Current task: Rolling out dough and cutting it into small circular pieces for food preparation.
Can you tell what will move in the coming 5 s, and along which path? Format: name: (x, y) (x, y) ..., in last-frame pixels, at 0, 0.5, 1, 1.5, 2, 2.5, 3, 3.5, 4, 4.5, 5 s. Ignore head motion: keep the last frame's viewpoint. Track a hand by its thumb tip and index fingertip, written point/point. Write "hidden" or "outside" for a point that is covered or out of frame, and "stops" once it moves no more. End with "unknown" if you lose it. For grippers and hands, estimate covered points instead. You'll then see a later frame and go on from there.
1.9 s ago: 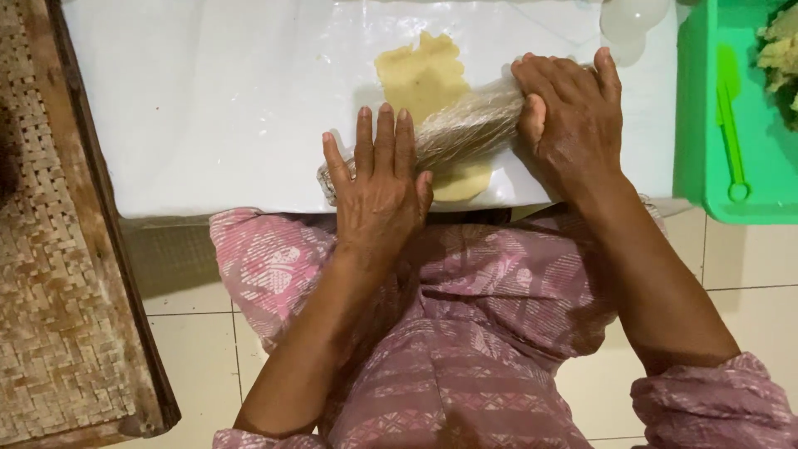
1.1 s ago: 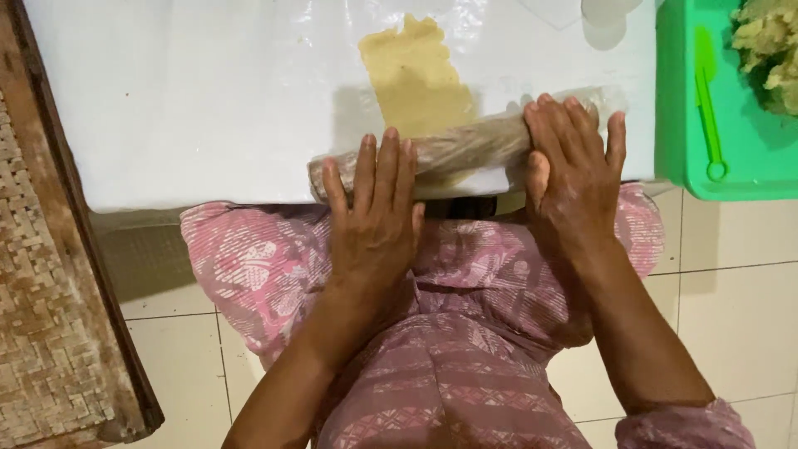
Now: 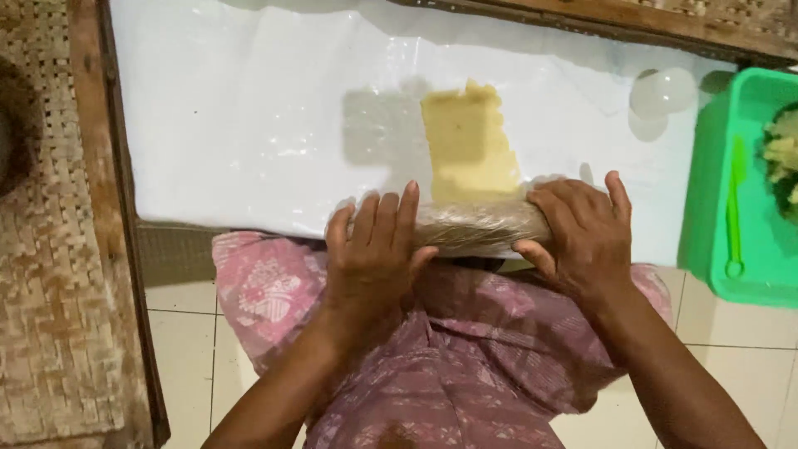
plastic-wrapped wooden rolling pin: (471, 226) (460, 193) (452, 130) (468, 210) (470, 176) (463, 133) (465, 63) (472, 23) (473, 54) (457, 133) (455, 143)
left hand: (435, 256)/(410, 191) (397, 183)/(386, 115) (393, 80)/(383, 15) (389, 222)/(415, 178) (428, 202)/(419, 132) (427, 121)/(414, 34) (394, 26)/outside outside (416, 15)/outside (422, 155)/(401, 87) (420, 166)/(404, 107)
right hand: (512, 238)/(532, 196) (531, 141)/(531, 150) (514, 66)/(518, 75) (509, 233)/(520, 183) (512, 185)/(518, 144) (535, 81)/(514, 49) outside outside outside (497, 166)/(521, 88) (473, 226)/(487, 217)

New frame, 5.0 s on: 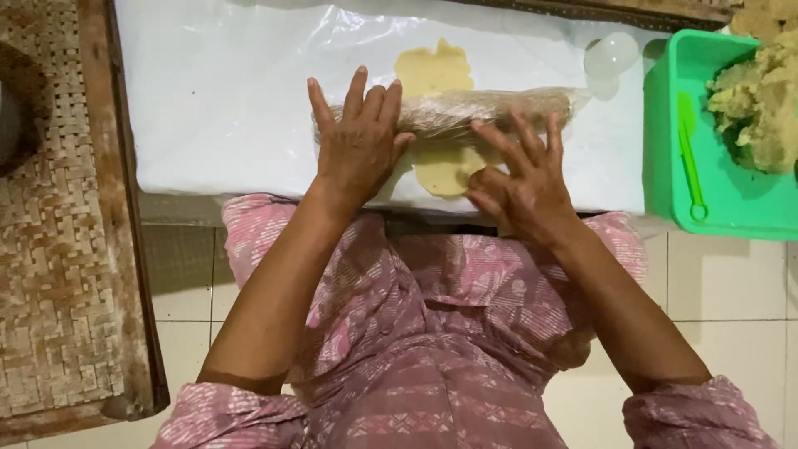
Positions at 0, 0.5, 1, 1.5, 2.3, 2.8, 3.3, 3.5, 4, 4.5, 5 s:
plastic-wrapped wooden rolling pin: (443, 115) (446, 118) (454, 135) (453, 187) (456, 166) (453, 159) (453, 158) (453, 155) (475, 105) (452, 166) (437, 92)
left hand: (413, 139)/(395, 83) (415, 140)/(397, 89) (407, 164)/(399, 101) (427, 201)/(406, 131) (409, 155)/(393, 111) (410, 156)/(390, 112) (410, 161)/(391, 109) (414, 177)/(393, 116) (423, 149)/(416, 54) (427, 185)/(394, 112) (355, 65)/outside
right hand: (466, 193)/(478, 184) (483, 161)/(485, 164) (501, 172)/(504, 112) (489, 185)/(494, 144) (511, 131)/(492, 103) (513, 132)/(494, 109) (513, 133)/(494, 104) (498, 150)/(501, 106) (530, 145)/(528, 77) (498, 148)/(496, 122) (499, 20)/(506, 29)

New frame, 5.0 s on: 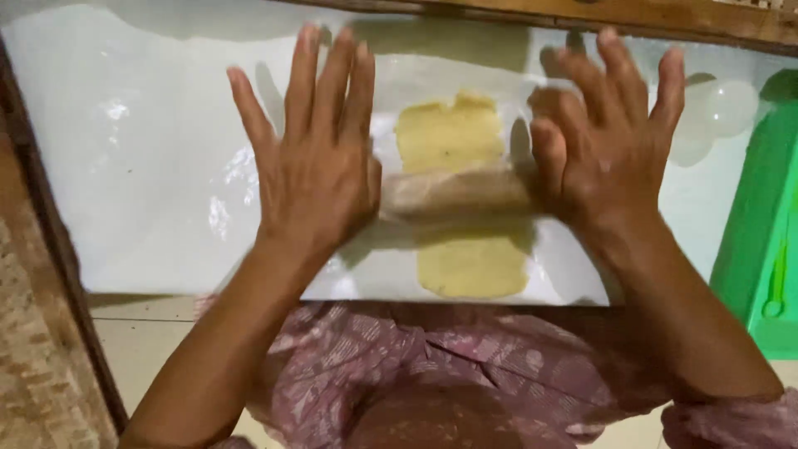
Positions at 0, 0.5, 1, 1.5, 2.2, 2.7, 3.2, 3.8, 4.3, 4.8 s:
plastic-wrapped wooden rolling pin: (456, 195) (467, 205) (475, 227) (469, 182) (460, 77) (458, 2) (463, 49) (467, 184) (461, 188) (449, 202)
left hand: (357, 150)/(364, 53) (411, 195)/(389, 137) (404, 255)/(404, 198) (428, 200)/(392, 112) (379, 50)/outside outside outside (419, 211)/(393, 147) (440, 149)/(422, 71) (421, 192)/(394, 140)
right hand: (546, 117)/(553, 112) (512, 193)/(527, 138) (530, 252)/(543, 201) (545, 152)/(535, 127) outside outside outside (523, 207)/(535, 142) (535, 146)/(532, 94) (529, 183)/(515, 146)

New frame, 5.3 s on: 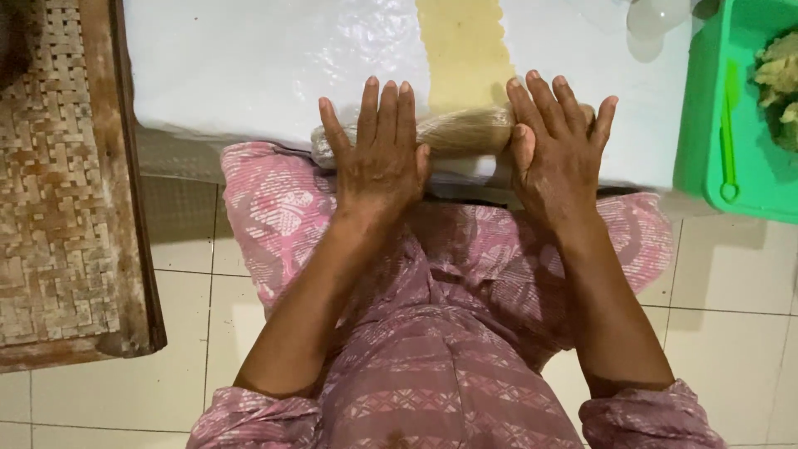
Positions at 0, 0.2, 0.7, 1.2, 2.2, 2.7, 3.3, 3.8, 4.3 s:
plastic-wrapped wooden rolling pin: (454, 133) (455, 133) (460, 138) (474, 74) (464, 40) (470, 52) (478, 99) (482, 100) (470, 123)
left hand: (422, 148)/(401, 89) (421, 153)/(403, 92) (434, 167)/(419, 91) (460, 9)/outside (404, 80)/(415, 1) (448, 135)/(429, 48) (459, 157)/(452, 79) (458, 100)/(426, 34) (456, 162)/(431, 94)
right hand: (524, 125)/(513, 85) (525, 131)/(514, 91) (498, 160)/(521, 106) (541, 5)/outside (509, 63)/outside (550, 55)/(542, 14) (562, 99)/(554, 54) (540, 32)/outside (549, 93)/(545, 38)

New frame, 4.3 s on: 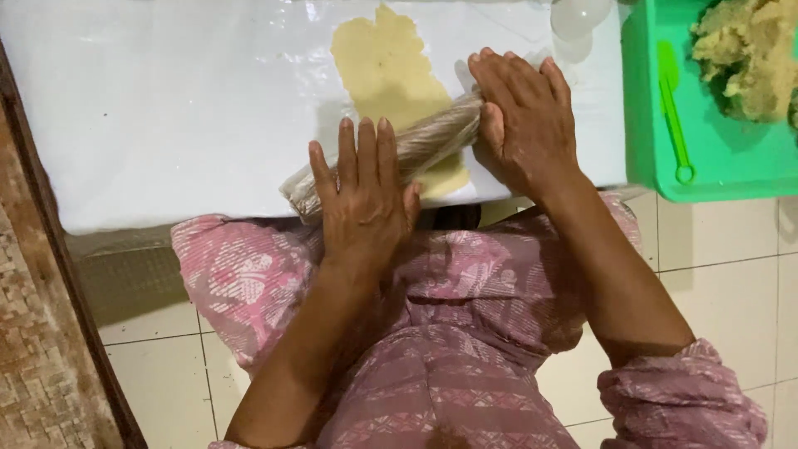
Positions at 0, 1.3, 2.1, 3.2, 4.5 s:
plastic-wrapped wooden rolling pin: (419, 146) (437, 157) (598, 141) (611, 153) (611, 153)
small translucent plastic cup: (580, 12) (580, 12) (580, 12) (579, 6) (396, 67)
left hand: (417, 183)/(380, 124) (412, 157)/(392, 101) (331, 147)/(356, 75) (334, 92)/(357, 48) (339, 98)/(328, 74)
right hand: (490, 106)/(477, 57) (516, 137)/(519, 86) (610, 205)/(653, 161) (566, 31)/outside (399, 93)/(369, 39)

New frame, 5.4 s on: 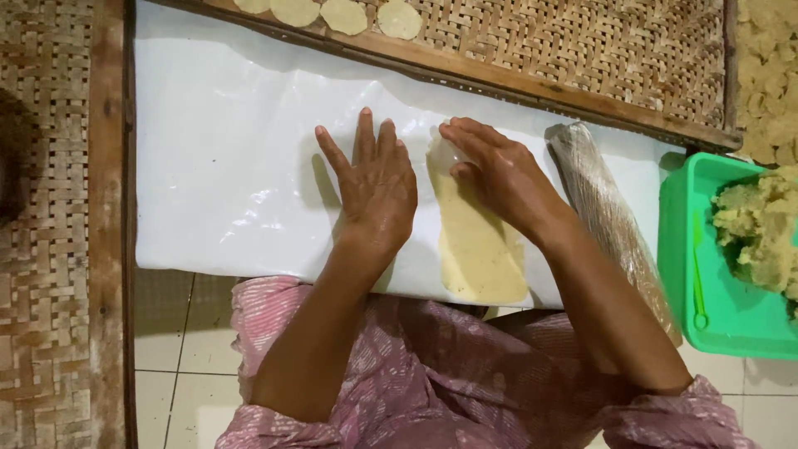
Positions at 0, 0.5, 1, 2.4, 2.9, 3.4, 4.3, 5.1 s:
small translucent plastic cup: (450, 150) (544, 126) (464, 156) (454, 149) (514, 167) (490, 164) stops
left hand: (395, 175)/(391, 139) (395, 169)/(391, 160) (394, 165)/(390, 171) (396, 168)/(392, 166) (392, 169)/(390, 164) (395, 165)/(391, 152) (403, 156)/(394, 145) (398, 163)/(393, 149)
right hand: (456, 169)/(442, 126) (548, 141)/(558, 90) (468, 170)/(462, 121) (454, 165)/(448, 124) (515, 179)/(523, 132) (490, 181)/(490, 134) (491, 186)/(484, 142) (492, 187)/(485, 146)

